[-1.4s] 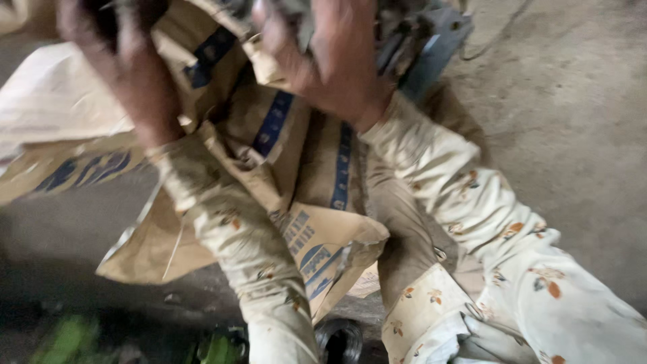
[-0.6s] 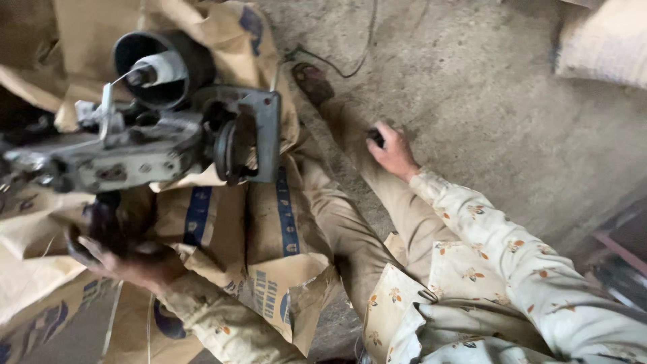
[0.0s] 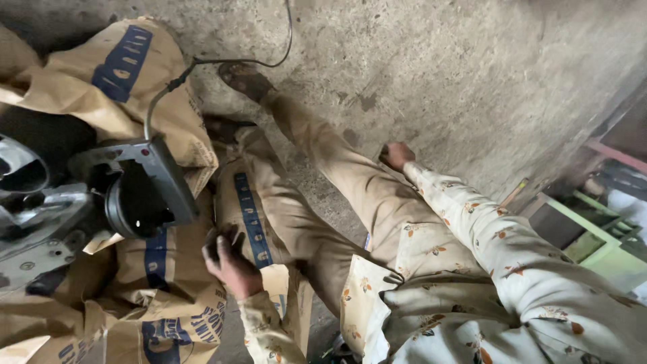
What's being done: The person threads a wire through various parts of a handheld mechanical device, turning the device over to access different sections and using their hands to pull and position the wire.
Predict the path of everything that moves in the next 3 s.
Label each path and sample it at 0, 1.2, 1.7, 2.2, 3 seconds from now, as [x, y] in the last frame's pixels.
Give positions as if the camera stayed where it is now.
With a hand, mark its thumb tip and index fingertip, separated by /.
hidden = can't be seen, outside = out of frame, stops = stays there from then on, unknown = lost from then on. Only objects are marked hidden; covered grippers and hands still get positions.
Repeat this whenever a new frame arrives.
thin straight wire: hidden [395, 54] [361, 80] [337, 140] [216, 263]
left hand: [218, 237]/[211, 228] [348, 149]/[351, 155] [327, 110]/[325, 112] [296, 120]/[298, 117] [155, 286]/[160, 279]
right hand: [376, 153]/[380, 147] [377, 63]/[378, 67] [363, 74]/[356, 68] [347, 143]/[340, 137] [190, 281]/[189, 275]

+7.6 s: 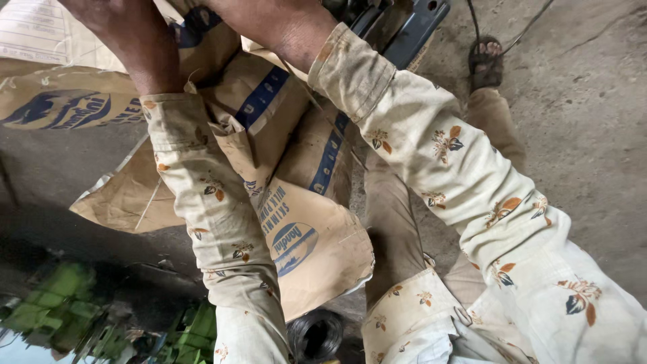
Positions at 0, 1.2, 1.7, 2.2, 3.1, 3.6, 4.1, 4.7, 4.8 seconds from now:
portable bag-stitching machine: [389, 25] [338, 17] [353, 20] [322, 18] [121, 23] [166, 25] [148, 85] [177, 91] [181, 80]
thin straight wire: hidden hidden hidden [260, 120] [225, 124] [204, 127] [238, 154] [289, 161] [301, 162]
left hand: outside [137, 4]/outside outside/[125, 1] outside [169, 90]/[145, 63] outside [101, 100]/[105, 67] [161, 141]/[164, 118] [169, 136]/[171, 114]

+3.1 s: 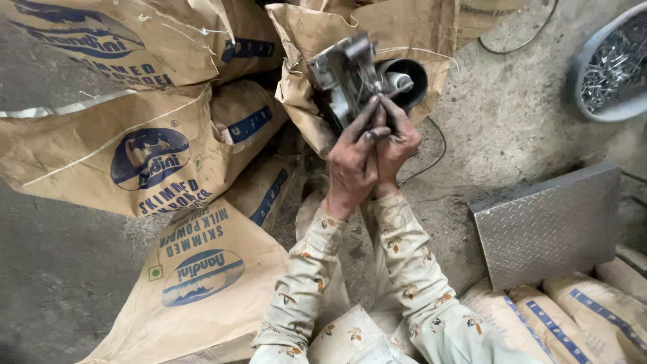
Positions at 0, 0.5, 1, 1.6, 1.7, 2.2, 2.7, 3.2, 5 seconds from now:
portable bag-stitching machine: [359, 83] [334, 81] [333, 114] [336, 126] [332, 119] [338, 111] [339, 113] [343, 113] hidden
thin straight wire: [342, 160] [332, 154] [347, 184] [365, 204] [366, 208] [363, 205] [359, 202] hidden hidden
left hand: [370, 134]/[381, 118] outside [301, 102]/[310, 84] [328, 152]/[334, 139] [330, 151]/[335, 138] [344, 144]/[347, 130] [343, 141]/[348, 131] [347, 143]/[352, 134] unknown
right hand: [378, 109]/[383, 96] [361, 110]/[373, 95] [329, 137]/[334, 133] [362, 177]/[365, 171] [364, 176]/[368, 172] [376, 164]/[372, 160] [373, 161]/[370, 162] [372, 157]/[370, 153] unknown

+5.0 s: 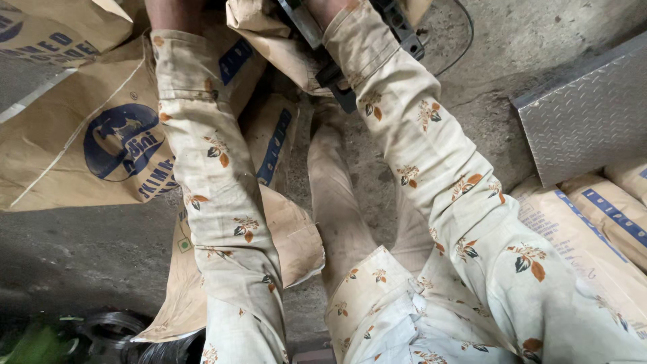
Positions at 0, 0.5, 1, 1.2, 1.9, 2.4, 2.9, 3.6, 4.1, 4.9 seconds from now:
portable bag-stitching machine: hidden hidden [343, 21] outside outside outside outside stops
thin straight wire: hidden hidden hidden [275, 34] [272, 88] [274, 97] [404, 111] [390, 116] [382, 119] hidden

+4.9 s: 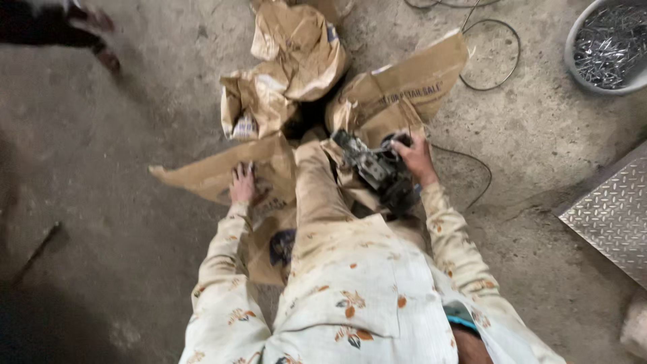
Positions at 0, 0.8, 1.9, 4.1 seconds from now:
thin straight wire: hidden [370, 86] [456, 163] hidden
left hand: [270, 189]/[249, 160] [265, 186]/[249, 168] [275, 157]/[273, 154] [387, 163]/[389, 164]
right hand: [394, 141]/[394, 140] [368, 79]/[370, 79] [440, 135]/[449, 138] [532, 245]/[535, 242]

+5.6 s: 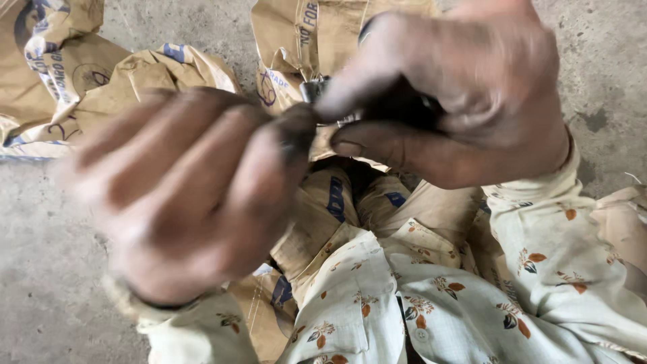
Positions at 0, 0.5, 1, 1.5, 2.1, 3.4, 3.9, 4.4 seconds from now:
portable bag-stitching machine: [318, 93] [318, 93] [318, 93] [318, 93] [318, 93] [318, 93] [318, 93] [380, 85]
thin straight wire: hidden [328, 108] [330, 122] [324, 128] [326, 128] [321, 127] [340, 103] [342, 71]
left hand: [280, 122]/[267, 150] [321, 119]/[305, 117] [292, 117]/[315, 119] [292, 128]/[312, 123] [296, 132]/[311, 119] [292, 123]/[298, 118] [273, 118]/[246, 93] [273, 102]/[259, 82]
right hand: [340, 141]/[333, 104] [343, 123]/[341, 107] [337, 126]/[340, 112] [334, 130]/[332, 118] [332, 131]/[331, 122] [322, 132]/[321, 124] [342, 105]/[344, 95] [345, 77]/[351, 73]

